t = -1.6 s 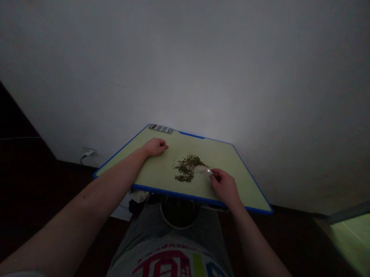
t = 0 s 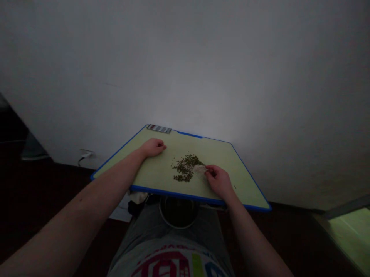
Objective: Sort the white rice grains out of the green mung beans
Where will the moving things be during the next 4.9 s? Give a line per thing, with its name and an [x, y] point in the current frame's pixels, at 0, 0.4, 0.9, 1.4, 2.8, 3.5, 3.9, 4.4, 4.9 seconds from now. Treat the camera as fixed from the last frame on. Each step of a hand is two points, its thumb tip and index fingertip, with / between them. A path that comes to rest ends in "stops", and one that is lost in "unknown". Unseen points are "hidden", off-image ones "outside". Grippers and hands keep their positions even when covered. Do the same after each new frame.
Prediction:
clear plastic scraper: [199, 169] [198, 170] [202, 177] [199, 179] [195, 185] [193, 184] [195, 188] [194, 179] [192, 188]
right hand: [207, 172]/[205, 168] [206, 173]/[203, 168] [210, 177]/[206, 173] [207, 179]/[204, 174] [203, 185]/[199, 180] [200, 183]/[196, 179] [203, 187]/[199, 182] [202, 179]/[198, 175] [200, 186]/[195, 181]

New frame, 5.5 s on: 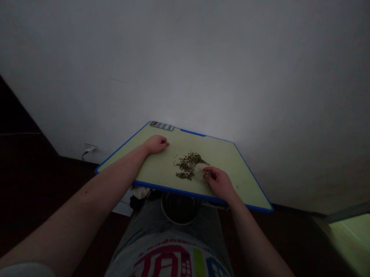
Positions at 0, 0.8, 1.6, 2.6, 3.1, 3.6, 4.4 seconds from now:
clear plastic scraper: [199, 174] [196, 185] [199, 177] [197, 182] [194, 182] [191, 178] [198, 180]
right hand: [206, 176]/[203, 171] [204, 184]/[199, 179] [206, 177]/[202, 172] [205, 182]/[201, 177] [202, 182]/[197, 177] [199, 178]/[195, 173] [206, 180]/[202, 176]

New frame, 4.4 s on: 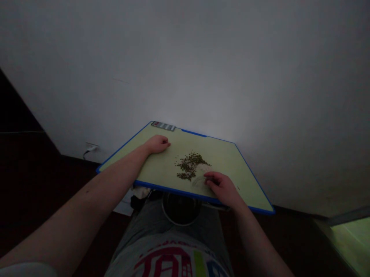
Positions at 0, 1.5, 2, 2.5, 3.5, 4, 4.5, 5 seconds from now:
clear plastic scraper: [199, 181] [198, 186] [196, 186] [202, 179] [206, 176] [204, 175] [211, 173] [206, 172]
right hand: [207, 181]/[203, 176] [205, 186]/[201, 181] [204, 185]/[200, 180] [207, 181]/[204, 175] [214, 178]/[211, 172] [212, 177]/[209, 172] [218, 174]/[216, 169] [214, 174]/[211, 169]

